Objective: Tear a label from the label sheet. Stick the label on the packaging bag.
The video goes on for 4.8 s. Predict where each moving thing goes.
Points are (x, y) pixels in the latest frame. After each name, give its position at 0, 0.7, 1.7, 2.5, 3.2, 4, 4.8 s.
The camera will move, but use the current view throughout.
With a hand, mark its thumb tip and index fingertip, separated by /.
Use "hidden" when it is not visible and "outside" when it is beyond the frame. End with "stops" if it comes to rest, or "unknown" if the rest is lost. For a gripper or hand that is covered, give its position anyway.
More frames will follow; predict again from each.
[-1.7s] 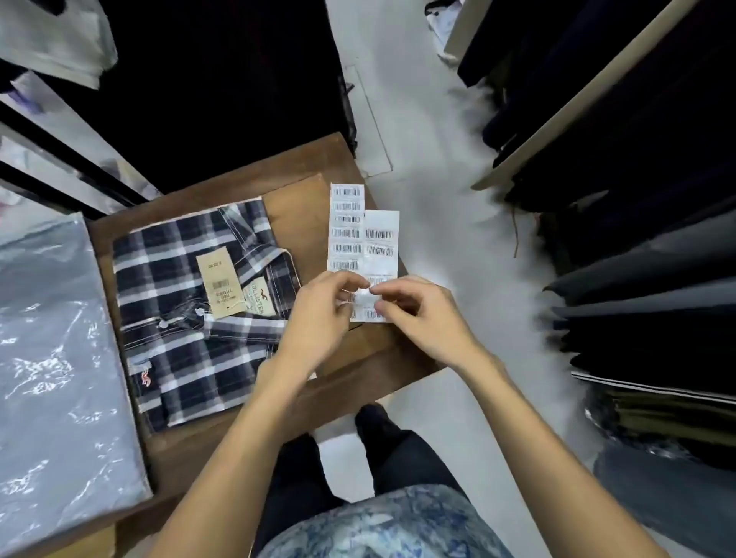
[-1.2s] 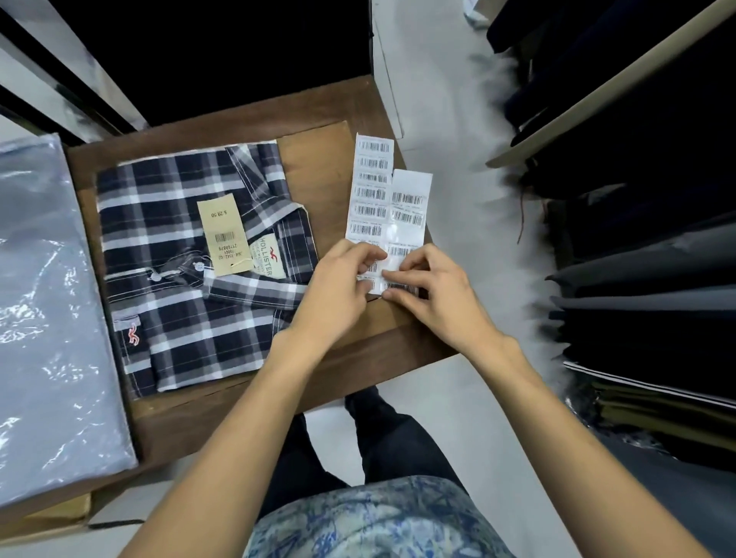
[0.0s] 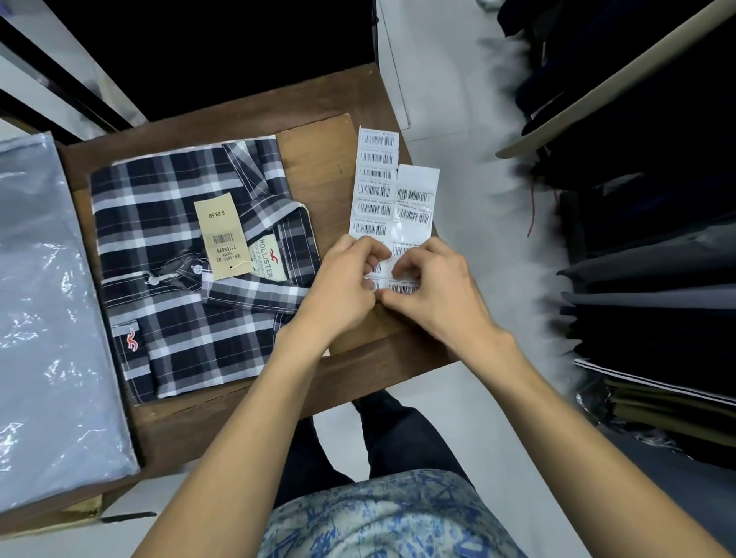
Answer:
small white barcode label: hidden hidden (399, 285) (406, 288) (409, 291) (406, 257) (42, 193)
left hand: (357, 282)/(383, 256) (365, 281)/(386, 261) (389, 282)/(385, 290) (395, 289)/(388, 288) (405, 291)/(396, 289) (393, 255)/(385, 263) outside/(2, 212)
right hand: (382, 292)/(397, 278) (383, 294)/(398, 281) (408, 286)/(404, 275) (413, 284)/(401, 265) (421, 283)/(424, 282) (420, 258)/(414, 238) (50, 189)/(75, 129)

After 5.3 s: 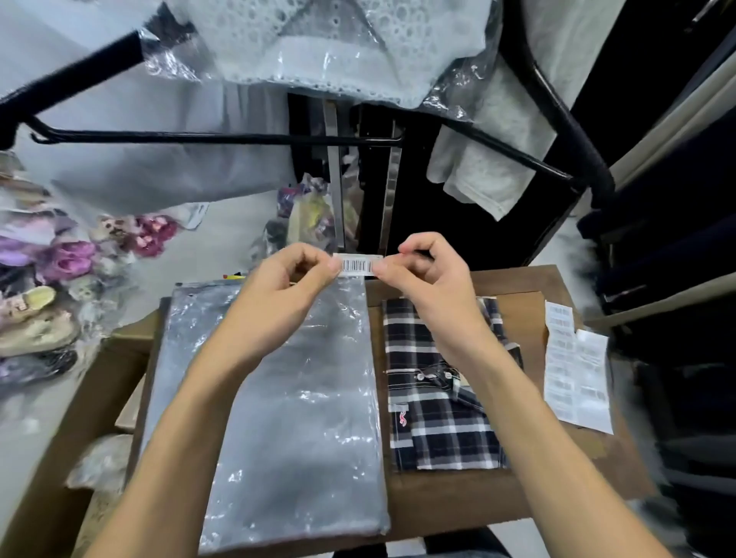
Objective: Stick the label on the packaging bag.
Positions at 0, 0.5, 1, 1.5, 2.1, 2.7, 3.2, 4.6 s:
small white barcode label: (357, 265) (350, 266) (345, 279) (344, 284) (343, 287) (345, 287) (335, 286) (339, 289)
left hand: (337, 260)/(337, 276) (335, 263)/(335, 273) (335, 276)/(332, 289) (333, 283)/(330, 299) (332, 287)/(331, 299) (337, 287)/(326, 297) (338, 287)/(322, 288) (331, 291)/(329, 284)
right hand: (376, 268)/(398, 253) (367, 267)/(385, 257) (356, 278)/(368, 272) (353, 284)/(361, 276) (355, 283)/(360, 277) (355, 286)/(358, 281) (331, 280)/(349, 279) (364, 295)/(348, 277)

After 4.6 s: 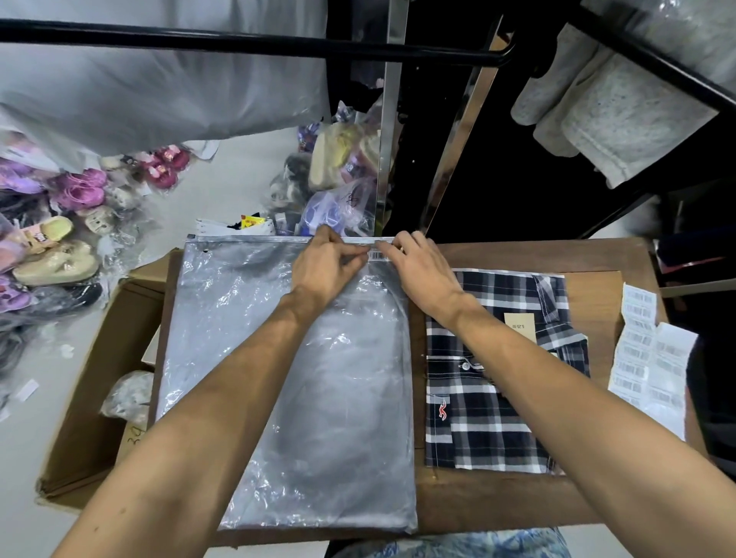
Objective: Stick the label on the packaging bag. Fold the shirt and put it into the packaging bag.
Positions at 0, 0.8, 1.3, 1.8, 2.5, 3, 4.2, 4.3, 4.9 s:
small white barcode label: (375, 254) (376, 257) (383, 256) (385, 257) (386, 258) (375, 508) stops
gray plastic packaging bag: (293, 374) (293, 374) (293, 374) (293, 374) (293, 374) (288, 374) (253, 392) (254, 384) (242, 368)
folded plaid shirt: (504, 370) (504, 370) (504, 370) (504, 370) (504, 370) (504, 370) (502, 372) (503, 374) (503, 403)
left hand: (366, 257)/(363, 247) (364, 258)/(362, 246) (370, 258)/(362, 248) (369, 258)/(363, 248) (370, 258)/(363, 249) (367, 272)/(365, 254) (389, 384)/(392, 342) (382, 397)/(393, 358) (315, 428)/(364, 399)
right hand: (403, 263)/(386, 240) (391, 274)/(374, 261) (411, 266)/(387, 252) (382, 265)/(380, 246) (408, 255)/(409, 254) (414, 272)/(416, 255) (468, 380)/(477, 334) (468, 380)/(477, 335) (463, 410)/(471, 362)

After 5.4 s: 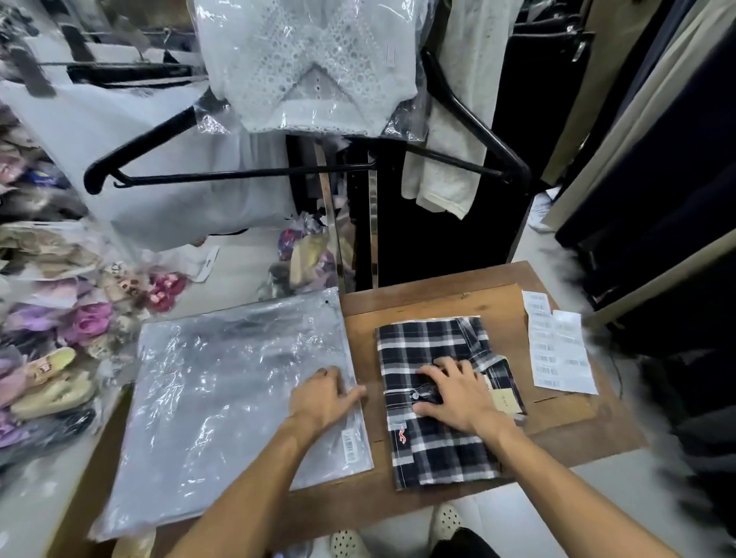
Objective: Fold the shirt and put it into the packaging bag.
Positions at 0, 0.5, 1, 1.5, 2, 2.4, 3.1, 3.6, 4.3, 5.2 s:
gray plastic packaging bag: (241, 403) (250, 405) (252, 406) (253, 405) (252, 404) (255, 405) (256, 402) (269, 401) (268, 396) (274, 393)
folded plaid shirt: (443, 400) (448, 402) (441, 403) (431, 394) (446, 406) (452, 397) (452, 397) (452, 397) (444, 402) (420, 406)
left hand: (364, 384)/(339, 390) (354, 397)/(346, 402) (353, 400)/(345, 407) (343, 396)/(345, 402) (349, 395)/(342, 403) (344, 393)/(342, 403) (351, 382)/(346, 394) (364, 383)/(363, 392) (369, 390)/(368, 394) (373, 400)/(374, 404)
right hand: (412, 407)/(420, 371) (417, 423)/(373, 398) (390, 406)/(388, 393) (381, 346)/(399, 351) (413, 336)/(407, 321) (368, 416)/(359, 403) (355, 384)/(357, 371) (365, 365)/(366, 355) (396, 336)/(391, 333) (402, 361)/(400, 349)

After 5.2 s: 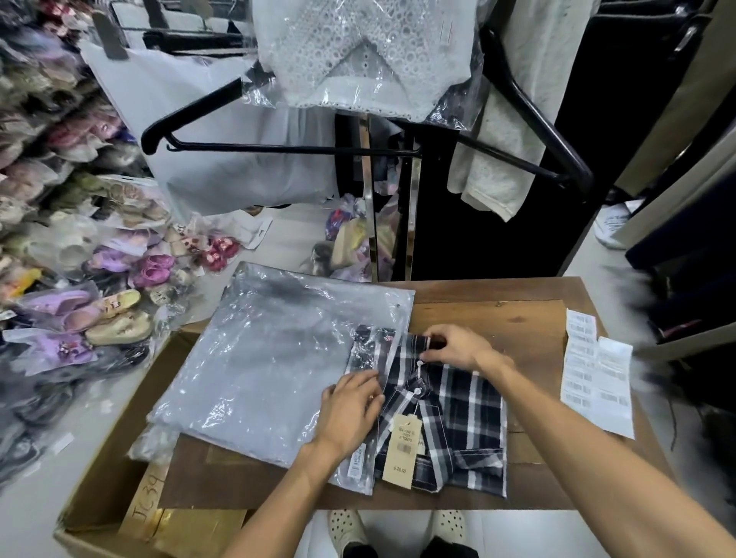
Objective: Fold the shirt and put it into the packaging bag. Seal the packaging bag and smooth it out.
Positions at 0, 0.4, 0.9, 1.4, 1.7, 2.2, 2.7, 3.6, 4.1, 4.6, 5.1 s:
gray plastic packaging bag: (287, 366) (287, 366) (281, 362) (285, 367) (285, 369) (286, 374) (289, 374) (316, 379) (318, 379) (330, 381) (325, 378)
folded plaid shirt: (428, 408) (424, 405) (418, 385) (413, 380) (399, 379) (392, 379) (354, 374) (333, 378) (308, 380) stops
left hand: (381, 392)/(382, 396) (376, 389)/(374, 394) (373, 375)/(373, 377) (385, 379)/(382, 383) (386, 379)/(385, 386) (386, 388)/(388, 369) (392, 386)/(397, 361) (422, 396)/(432, 381) (426, 396)/(431, 379) (438, 397)/(442, 379) (402, 358)/(411, 331)
right hand: (418, 360)/(419, 346) (459, 378)/(473, 354) (468, 385)/(466, 366) (458, 374)/(451, 361) (445, 378)/(445, 364) (459, 380)/(472, 350) (438, 356)/(440, 339) (469, 329)/(413, 348) (455, 325)/(399, 343) (447, 324)/(395, 344) (449, 309)/(441, 317)

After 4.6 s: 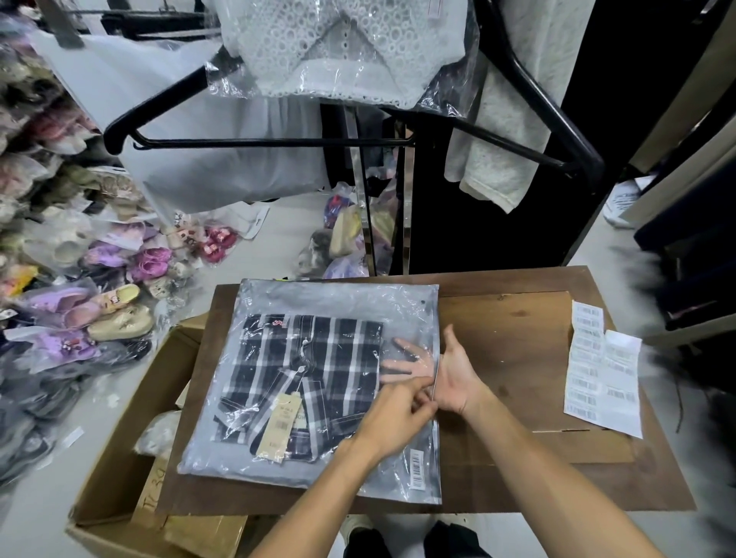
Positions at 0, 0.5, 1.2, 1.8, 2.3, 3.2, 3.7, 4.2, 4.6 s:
left hand: (436, 401)/(440, 381) (399, 358)/(408, 329) (417, 314)/(422, 285) (409, 329)/(423, 283) (420, 314)/(423, 282) (432, 417)/(425, 337) (435, 419)/(426, 337) (439, 411)/(427, 340) (428, 457)/(431, 398)
right hand: (446, 322)/(392, 343) (448, 305)/(440, 313) (434, 285)/(431, 292) (429, 301)/(433, 313) (437, 335)/(437, 341) (434, 337)/(438, 350) (438, 379)/(434, 388) (438, 408)/(446, 418) (448, 398)/(451, 403)

